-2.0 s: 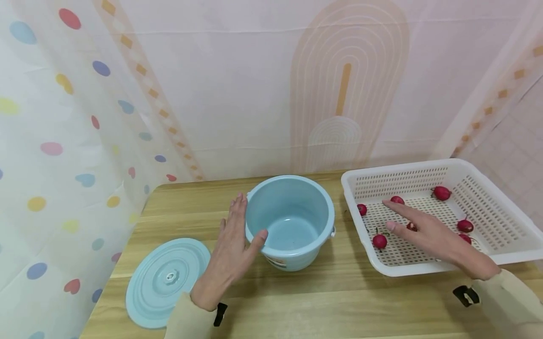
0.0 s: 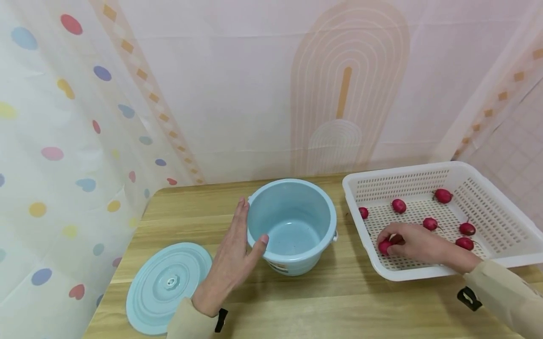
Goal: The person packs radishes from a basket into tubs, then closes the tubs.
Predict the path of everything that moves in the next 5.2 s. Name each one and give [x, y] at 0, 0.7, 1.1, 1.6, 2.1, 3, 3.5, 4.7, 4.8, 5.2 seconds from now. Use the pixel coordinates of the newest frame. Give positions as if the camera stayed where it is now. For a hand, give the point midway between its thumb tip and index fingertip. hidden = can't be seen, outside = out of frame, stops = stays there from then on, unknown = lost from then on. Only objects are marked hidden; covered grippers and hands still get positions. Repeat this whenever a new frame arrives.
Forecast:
red radish: [385, 247] [385, 228] [383, 222] [365, 218] [335, 221] [304, 225] [301, 223] [277, 240] stops
right hand: [367, 247] [371, 229] [369, 223] [355, 222] [325, 224] [292, 227] [288, 223] [336, 213] [341, 209] [353, 199]

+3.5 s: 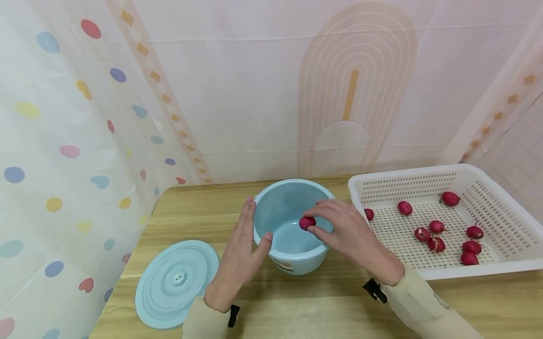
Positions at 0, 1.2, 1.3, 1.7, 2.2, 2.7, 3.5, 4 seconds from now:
red radish: [307, 223] [283, 239] stops
right hand: [294, 222] [342, 213] [347, 209] [359, 200] [361, 190] [359, 193] [352, 207] [349, 213]

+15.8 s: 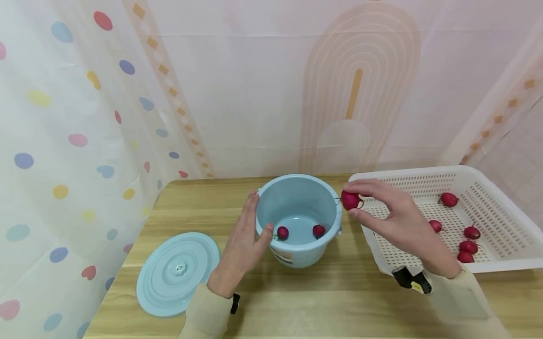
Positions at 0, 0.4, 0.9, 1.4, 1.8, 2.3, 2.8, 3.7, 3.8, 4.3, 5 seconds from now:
red radish: [350, 199] [322, 206] [307, 217] [277, 239] stops
right hand: [336, 204] [308, 210] [293, 217] [293, 222] [311, 229] [350, 238] [388, 234] [399, 230] [399, 230] [398, 229] [399, 237]

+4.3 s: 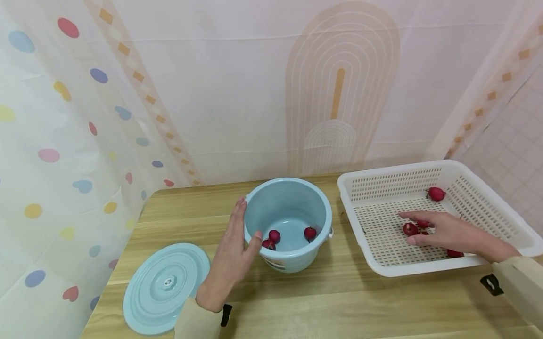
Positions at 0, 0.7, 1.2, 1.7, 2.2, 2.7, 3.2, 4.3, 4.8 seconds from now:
red radish with white marks: [410, 229] [410, 229] [415, 234] [420, 219] [422, 213] [417, 213] [402, 222] [330, 222] [303, 216]
right hand: [389, 227] [390, 234] [395, 237] [404, 222] [406, 214] [404, 218] [388, 227] [316, 224] [289, 219]

